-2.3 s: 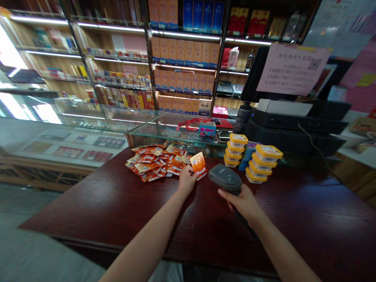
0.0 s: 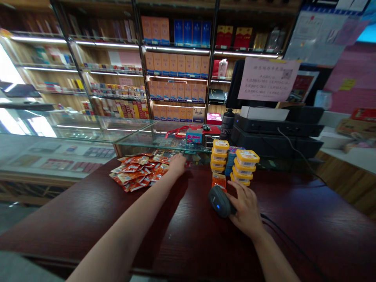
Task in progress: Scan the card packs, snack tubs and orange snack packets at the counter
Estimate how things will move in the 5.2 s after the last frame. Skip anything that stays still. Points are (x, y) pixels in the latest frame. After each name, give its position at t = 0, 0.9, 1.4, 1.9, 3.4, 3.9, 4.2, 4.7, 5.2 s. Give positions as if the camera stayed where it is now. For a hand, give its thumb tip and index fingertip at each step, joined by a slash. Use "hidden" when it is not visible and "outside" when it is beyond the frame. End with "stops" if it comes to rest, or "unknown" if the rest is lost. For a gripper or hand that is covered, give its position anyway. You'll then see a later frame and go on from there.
gray handheld barcode scanner: (221, 202) (220, 203) (220, 204) (234, 192) (231, 196) (214, 194) (202, 189) (208, 189) (230, 193)
orange snack packet: hidden (188, 174) (187, 176) (189, 178) (208, 180) stops
orange snack packet: (159, 172) (159, 172) (159, 172) (159, 172) (163, 172) (173, 175) (173, 175) (176, 177) (190, 184)
left hand: (183, 165)/(186, 163) (187, 174)/(184, 173) (187, 175)/(184, 173) (188, 173)/(187, 174) (165, 177)/(158, 174) (180, 180)/(173, 178) (180, 181)/(175, 176) (182, 182)/(175, 179) (190, 198)/(190, 183)
right hand: (230, 207)/(222, 192) (227, 210)/(222, 201) (226, 210)/(223, 204) (234, 198)/(238, 194) (233, 203)/(234, 197) (208, 205)/(210, 195) (191, 202)/(197, 200) (203, 199)/(205, 191) (232, 199)/(234, 194)

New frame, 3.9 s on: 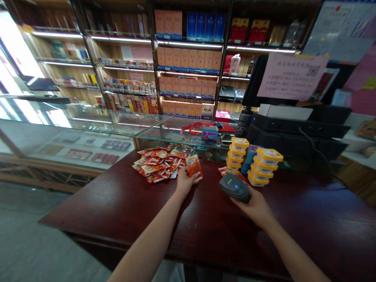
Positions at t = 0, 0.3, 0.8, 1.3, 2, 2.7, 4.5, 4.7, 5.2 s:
gray handheld barcode scanner: (236, 188) (228, 182) (232, 182) (250, 188) (245, 196) (243, 197) hidden (226, 188) (238, 195)
orange snack packet: (194, 168) (194, 168) (198, 170) (210, 178) (225, 180) (224, 180) hidden hidden hidden
orange snack packet: hidden hidden hidden hidden (184, 155) hidden (193, 170) (193, 170) (208, 177)
left hand: (200, 173)/(193, 170) (200, 174)/(194, 169) (203, 175)/(195, 172) (210, 191)/(209, 177) (222, 187)/(222, 180) (182, 156)/(183, 158) (196, 176)/(192, 169) (197, 176)/(192, 170) (207, 184)/(203, 176)
right hand: (232, 198)/(232, 189) (219, 193)/(223, 192) (227, 192)/(228, 184) (253, 194)/(255, 189) (253, 202)/(249, 193) (252, 202)/(246, 195) unknown

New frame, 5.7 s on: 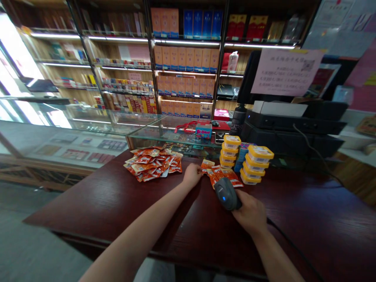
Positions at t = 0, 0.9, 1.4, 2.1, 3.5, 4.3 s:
gray handheld barcode scanner: (227, 194) (229, 198) (228, 198) (220, 190) (224, 195) (223, 197)
orange snack packet: (175, 163) (175, 163) (181, 168) (176, 166) (189, 172) (205, 165)
left hand: (202, 175)/(202, 173) (169, 173)/(173, 173) (178, 169)/(177, 170) (181, 171)/(178, 166) (187, 173)/(183, 173) (185, 166)/(188, 166)
right hand: (236, 202)/(232, 194) (236, 205)/(233, 196) (236, 205)/(233, 196) (220, 200)/(219, 192) (231, 202)/(228, 194) (230, 204)/(227, 196)

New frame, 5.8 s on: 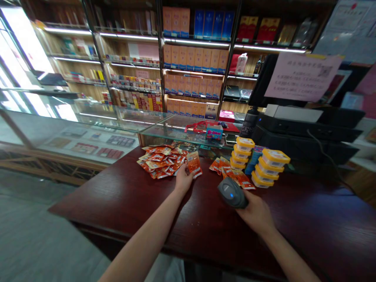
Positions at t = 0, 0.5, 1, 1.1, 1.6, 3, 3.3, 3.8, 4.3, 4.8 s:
gray handheld barcode scanner: (233, 193) (229, 183) (233, 190) (238, 194) (238, 196) (237, 198) (237, 199) (237, 199) (234, 193) (235, 182)
orange snack packet: (194, 164) (194, 164) (195, 165) (197, 166) (205, 172) (216, 166) (216, 166) (216, 166) hidden hidden
orange snack packet: hidden hidden hidden hidden hidden hidden (175, 140) (187, 156) (194, 156) (202, 158)
left hand: (196, 171)/(193, 168) (195, 172)/(193, 170) (195, 172)/(192, 171) (196, 172)/(193, 170) (207, 181)/(204, 173) (176, 152)/(176, 151) (172, 143)/(175, 143) (189, 163)/(191, 162) (195, 170)/(201, 167) (200, 175)/(207, 171)
right hand: (237, 203)/(234, 193) (220, 192)/(223, 190) (234, 199)/(233, 190) (242, 202)/(239, 194) (245, 203)/(242, 195) (245, 205)/(240, 197) (246, 206)/(240, 197) (246, 207)/(241, 198) (238, 203)/(234, 192) (228, 191)/(230, 190)

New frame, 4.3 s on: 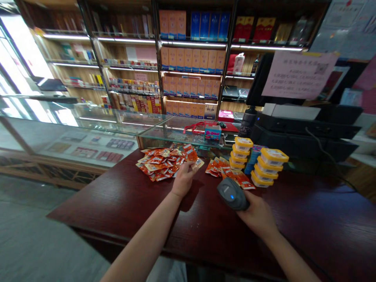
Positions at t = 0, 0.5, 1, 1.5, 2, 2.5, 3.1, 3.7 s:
gray handheld barcode scanner: (233, 194) (234, 183) (236, 197) stops
orange snack packet: (193, 157) (200, 159) (198, 161) (220, 163) (225, 164) stops
left hand: (194, 172)/(200, 168) (199, 176)/(206, 172) (196, 173)/(201, 172) (211, 171)/(216, 172) (219, 169)/(224, 165) (173, 156)/(176, 152) (162, 156)/(162, 154) (161, 153)/(163, 154)
right hand: (237, 204)/(234, 193) (227, 192)/(229, 191) (244, 205)/(239, 196) stops

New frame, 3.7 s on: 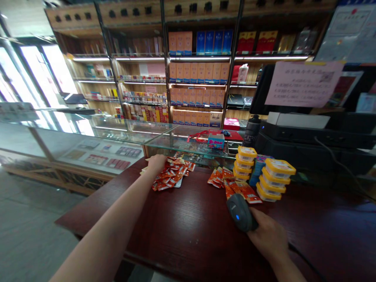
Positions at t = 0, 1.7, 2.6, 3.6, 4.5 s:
gray handheld barcode scanner: (241, 213) (231, 197) (241, 211) (242, 214) (237, 215)
orange snack packet: hidden (193, 173) (218, 171) (227, 175) (227, 175)
left hand: (165, 162)/(166, 163) (195, 178)/(196, 180) (219, 178)/(221, 175) (169, 166)/(169, 162) (193, 175)/(189, 175)
right hand: (251, 221)/(246, 211) (225, 206)/(225, 200) (250, 219)/(245, 208) (249, 223)/(246, 212) (245, 225)/(239, 213)

